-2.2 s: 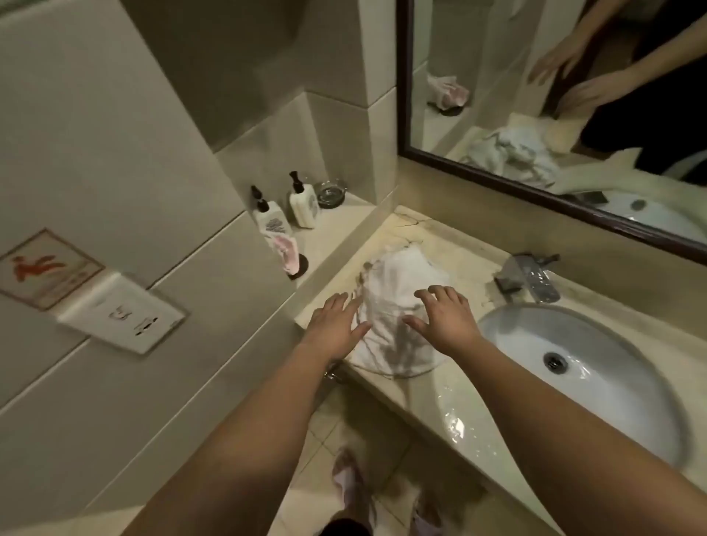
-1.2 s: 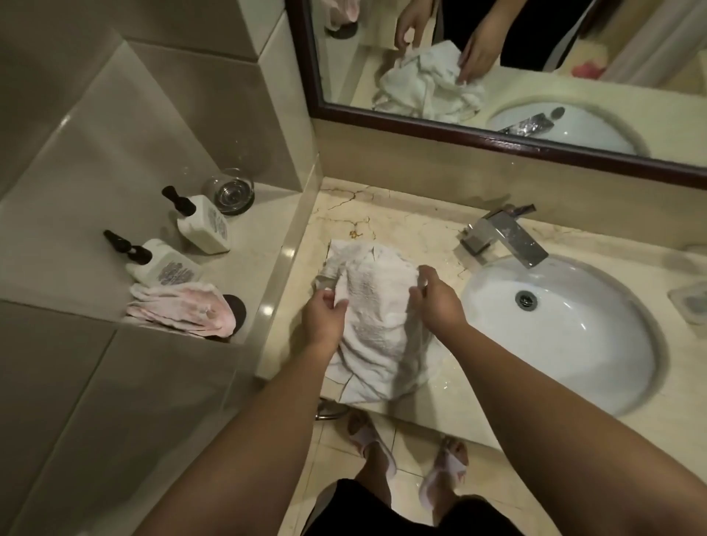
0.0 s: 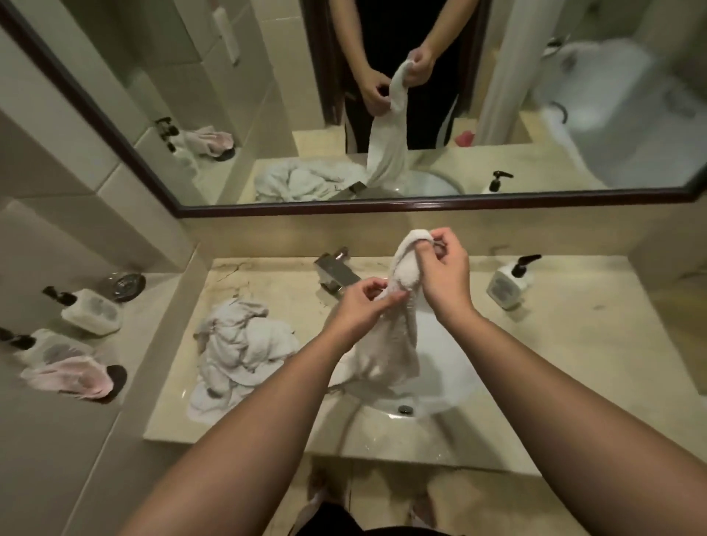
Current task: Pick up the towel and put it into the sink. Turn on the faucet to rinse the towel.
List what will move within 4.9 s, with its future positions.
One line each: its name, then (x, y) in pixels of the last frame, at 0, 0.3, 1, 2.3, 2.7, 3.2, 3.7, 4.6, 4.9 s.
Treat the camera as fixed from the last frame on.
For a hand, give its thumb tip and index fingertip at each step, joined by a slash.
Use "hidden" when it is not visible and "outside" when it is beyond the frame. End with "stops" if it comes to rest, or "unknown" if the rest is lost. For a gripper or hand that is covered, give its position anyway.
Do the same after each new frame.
white towel with dark logo: (395, 320) (413, 335) (412, 317) (409, 386) (409, 389) (406, 377) (408, 375) (428, 375) (428, 375)
left hand: (404, 295)/(398, 293) (407, 306)/(405, 308) (395, 290)/(395, 294) (372, 348)/(370, 343) (371, 359)/(372, 358) (352, 332)/(353, 329) (346, 325)/(348, 325) (385, 315)/(385, 304) (430, 302)/(429, 288)
right hand: (421, 241)/(421, 243) (437, 280)/(432, 276) (412, 325)/(406, 321) (408, 342)/(405, 323) (401, 333)/(402, 324) (345, 253)/(352, 264) (355, 257)/(356, 272) (411, 309)/(415, 313) (462, 305)/(468, 307)

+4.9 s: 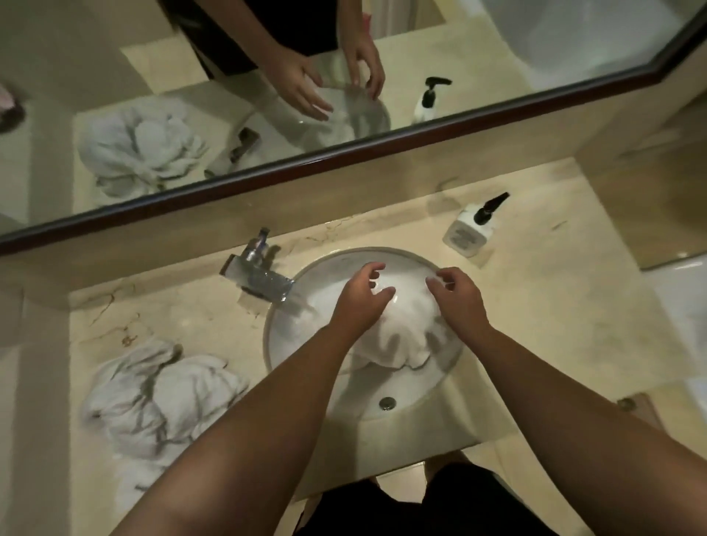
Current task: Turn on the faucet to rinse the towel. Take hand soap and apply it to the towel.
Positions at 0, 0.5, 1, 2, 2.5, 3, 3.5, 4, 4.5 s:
white soap bottle with black pump: (471, 229) (471, 229) (460, 241) (371, 348) (350, 377) (360, 374) (426, 375) (455, 292) (469, 237)
left hand: (393, 288)/(386, 267) (456, 244)/(446, 219) (461, 251)/(456, 229) (374, 375)/(349, 361) (356, 421)/(333, 396) (364, 416)/(344, 386) (435, 410)/(413, 374) (463, 321)/(448, 287) (467, 242)/(465, 228)
right hand: (430, 279)/(436, 275) (477, 248)/(498, 230) (484, 247)/(490, 234) (337, 371)/(363, 297) (317, 396)/(329, 331) (330, 386)/(340, 335) (404, 366)/(429, 318) (482, 285)/(479, 269) (495, 239)/(507, 223)

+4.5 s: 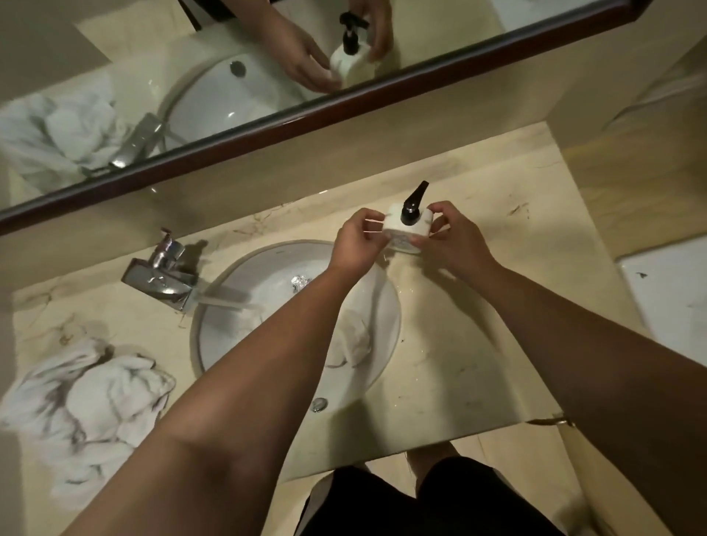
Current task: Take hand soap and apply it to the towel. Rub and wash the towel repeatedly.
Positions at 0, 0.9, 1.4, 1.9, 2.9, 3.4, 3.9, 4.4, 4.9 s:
white towel with dark logo: (349, 335) (349, 335) (313, 334) (327, 341) (322, 316) (317, 323) (293, 311) (287, 318) (282, 307)
left hand: (384, 238)/(382, 221) (281, 298)/(271, 279) (227, 340)/(228, 338) (254, 340)/(254, 343) (210, 316)/(225, 312) (225, 321)/(227, 307) (183, 303)/(185, 295) (185, 320)/(191, 315) (205, 363)/(206, 354)
right hand: (408, 237)/(424, 217) (341, 293)/(349, 302) (250, 319)/(257, 329) (258, 317)/(269, 301) (253, 279)/(266, 290) (247, 317)/(258, 315) (225, 304)/(226, 294) (213, 335)/(224, 326) (154, 291)/(161, 282)

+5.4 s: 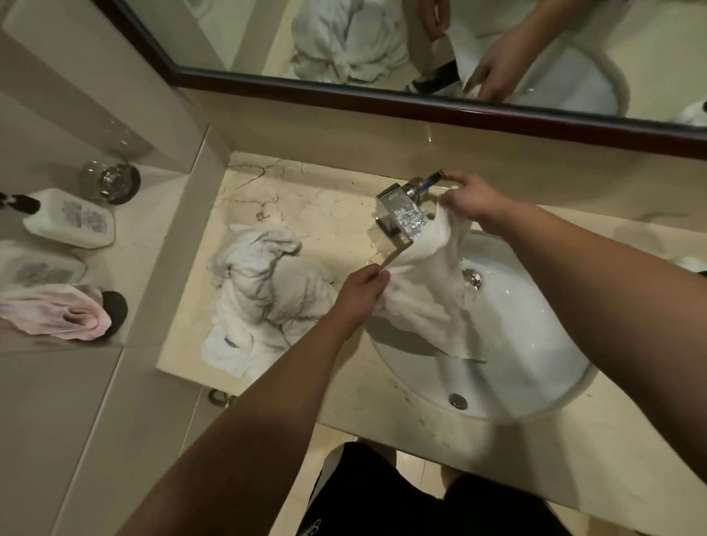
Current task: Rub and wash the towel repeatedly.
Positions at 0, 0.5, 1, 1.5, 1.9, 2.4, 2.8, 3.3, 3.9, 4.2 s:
white towel with dark logo: (429, 290) (421, 295) (474, 334) (556, 345) (571, 331) (539, 341) (508, 331) (523, 329) (511, 336) (530, 343)
left hand: (385, 276)/(381, 289) (387, 265)/(388, 280) (424, 320)/(405, 323) (471, 289)/(465, 306) (505, 254)/(481, 285) (421, 316)/(405, 310) (431, 259)/(449, 274) (469, 237)/(487, 261) (512, 260)/(521, 288) (525, 280)/(539, 300)
right hand: (441, 200)/(440, 177) (443, 221)/(452, 211) (531, 310)/(555, 325) (673, 306)/(653, 314) (700, 293)/(670, 303) (674, 304)/(657, 308) (627, 296)/(579, 315) (660, 274)/(612, 304) (537, 277)/(515, 321) (573, 269)/(557, 315)

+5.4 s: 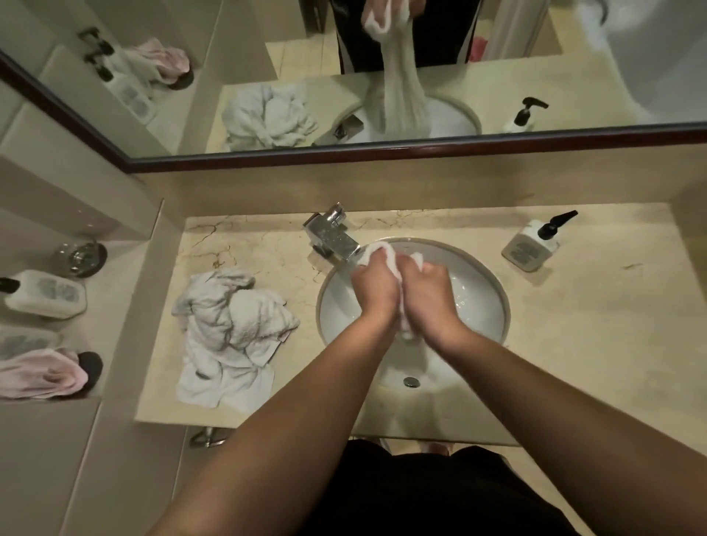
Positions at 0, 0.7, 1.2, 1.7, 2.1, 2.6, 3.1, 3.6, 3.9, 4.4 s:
white towel with dark logo: (400, 290) (415, 292) (398, 297) (420, 298) (417, 299) (417, 299) (409, 288) (431, 291) (408, 287) (411, 310)
left hand: (384, 256)/(395, 259) (404, 265)/(416, 267) (397, 260)/(406, 273) (410, 266)/(420, 268) (414, 262)/(426, 270) (405, 258)/(417, 267) (403, 254)/(412, 263) (428, 253)/(440, 258) (407, 255)/(421, 265) (394, 275)/(393, 280)
right hand: (404, 259)/(397, 285) (421, 256)/(409, 278) (398, 259)/(394, 288) (425, 250)/(416, 274) (425, 251)/(413, 274) (422, 253)/(409, 275) (410, 247)/(410, 278) (439, 227)/(433, 261) (411, 238)/(407, 271) (432, 283)/(436, 287)

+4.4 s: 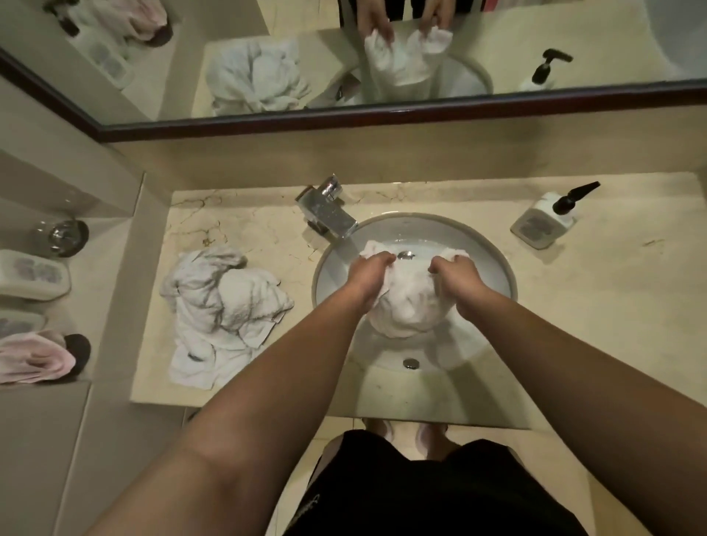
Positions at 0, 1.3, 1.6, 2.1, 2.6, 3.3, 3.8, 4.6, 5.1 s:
white towel with dark logo: (411, 294) (404, 283) (406, 295) (425, 267) (439, 289) (439, 283) (431, 279) (463, 284) (444, 281)
left hand: (393, 257)/(391, 262) (378, 277)/(388, 289) (377, 260)/(374, 276) (389, 223)/(389, 243) (418, 246)/(436, 269) (417, 242)/(430, 260) (401, 236)/(421, 250) (445, 235)/(465, 251) (430, 237)/(444, 254)
right hand: (434, 266)/(438, 270) (434, 274)/(430, 282) (436, 274)/(429, 282) (456, 229)/(451, 243) (449, 221)/(439, 254) (440, 235)/(436, 262) (432, 249)/(424, 274) (461, 238)/(451, 265) (446, 242)/(435, 263)

